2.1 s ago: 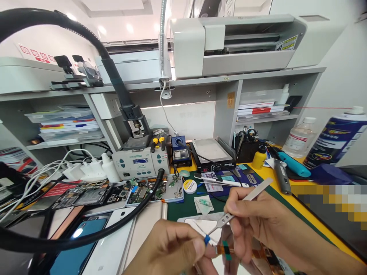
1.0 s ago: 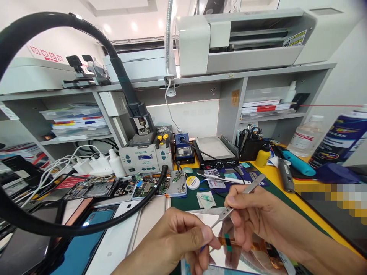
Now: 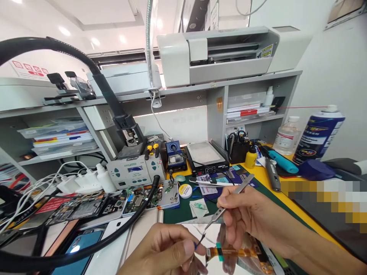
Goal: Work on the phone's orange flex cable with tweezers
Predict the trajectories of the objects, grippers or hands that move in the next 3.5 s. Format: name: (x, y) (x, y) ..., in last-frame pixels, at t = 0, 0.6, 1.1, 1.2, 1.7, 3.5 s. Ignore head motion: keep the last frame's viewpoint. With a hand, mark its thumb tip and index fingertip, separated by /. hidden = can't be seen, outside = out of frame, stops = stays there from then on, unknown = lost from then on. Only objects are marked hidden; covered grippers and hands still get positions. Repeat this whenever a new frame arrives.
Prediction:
metal tweezers: (225, 207) (241, 202) (244, 201) (245, 199) (246, 192) (250, 185)
small blue film tab: (192, 248) (183, 247) (184, 246) (186, 244) (186, 228) hidden
right hand: (217, 200)/(229, 209) (228, 196)/(237, 214) (230, 194)/(238, 211) (230, 192)/(237, 207) (233, 183)/(242, 199) (232, 179)/(240, 194)

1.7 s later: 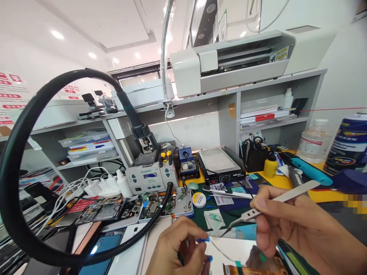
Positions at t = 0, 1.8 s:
metal tweezers: (267, 207) (271, 199)
left hand: (203, 242)/(208, 241) (236, 221)/(225, 232)

